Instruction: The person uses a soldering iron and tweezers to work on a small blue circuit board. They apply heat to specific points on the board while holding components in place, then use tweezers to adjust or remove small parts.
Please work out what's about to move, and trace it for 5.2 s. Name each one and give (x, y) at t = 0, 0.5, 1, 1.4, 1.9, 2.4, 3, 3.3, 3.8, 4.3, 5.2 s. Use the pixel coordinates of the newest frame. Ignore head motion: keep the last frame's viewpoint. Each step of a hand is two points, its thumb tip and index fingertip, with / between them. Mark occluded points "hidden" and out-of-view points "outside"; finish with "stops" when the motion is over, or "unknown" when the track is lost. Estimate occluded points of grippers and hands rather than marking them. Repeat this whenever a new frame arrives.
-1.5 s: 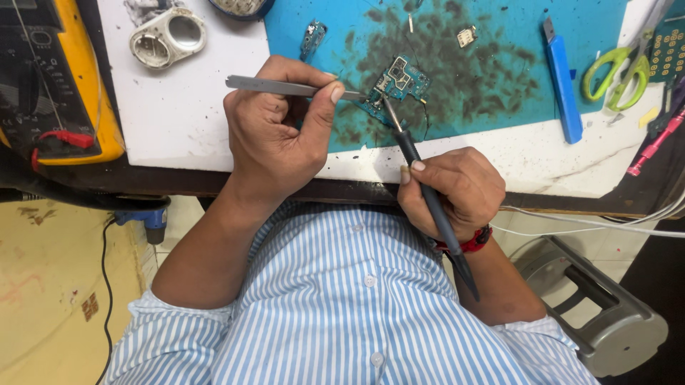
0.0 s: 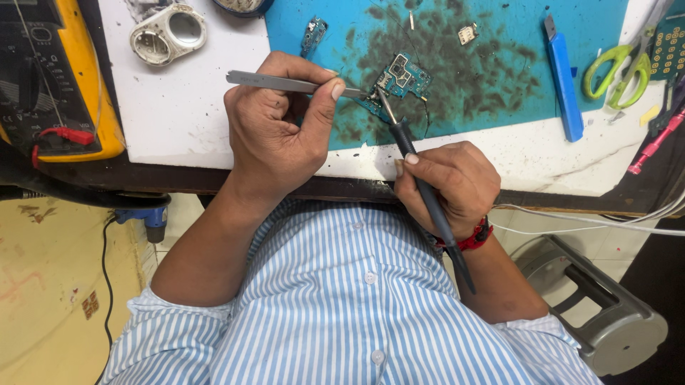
metal tweezers: (296, 87) (296, 87) (272, 82) (276, 76) (274, 93) (292, 112) (280, 102) (291, 106) (297, 111) (298, 64) (297, 45)
black-handled soldering iron: (423, 183) (420, 184) (421, 179) (443, 160) (416, 151) (435, 107) (466, 111) (463, 132) (448, 134) (443, 156) (431, 162)
small blue circuit board: (397, 81) (397, 81) (397, 81) (397, 81) (390, 81) (386, 59) (378, 56) stops
left hand: (337, 81)/(327, 84) (338, 79)/(328, 82) (314, 74)/(301, 72) (310, 67)/(303, 69) (309, 81)/(301, 83) (326, 104)/(317, 104) (318, 94)/(305, 86) (328, 97)/(315, 89) (331, 99)/(320, 94) (335, 62)/(329, 63) (338, 44)/(330, 46)
right hand: (399, 166)/(412, 160) (399, 166)/(409, 160) (395, 162)/(409, 156) (418, 143)/(431, 129) (393, 130)/(397, 118) (414, 96)/(433, 66) (441, 124)/(485, 68) (452, 141)/(476, 110) (432, 142)/(458, 113) (434, 154)/(448, 140) (415, 153)/(428, 148)

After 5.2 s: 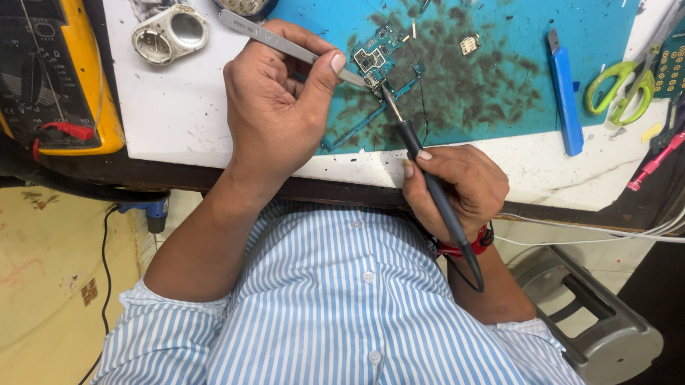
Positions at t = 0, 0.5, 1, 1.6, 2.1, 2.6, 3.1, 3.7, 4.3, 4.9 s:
metal tweezers: (296, 51) (282, 59) (290, 61) stops
left hand: (337, 52)/(329, 53) (327, 55)/(320, 65) (330, 56)/(322, 58) stops

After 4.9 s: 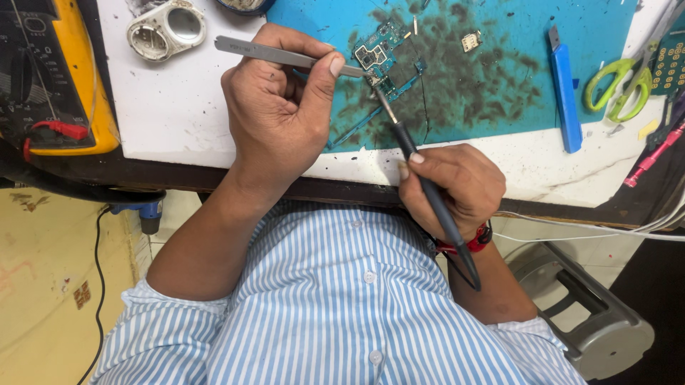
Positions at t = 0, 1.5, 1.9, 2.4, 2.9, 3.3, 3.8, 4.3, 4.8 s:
right hand: (406, 167)/(416, 159) (406, 166)/(417, 161) (408, 161)/(419, 158) (410, 158)/(421, 157) (415, 155)/(425, 153) (409, 159)/(420, 155) (410, 160)/(420, 159) (406, 160)/(418, 158) (405, 166)/(415, 161)

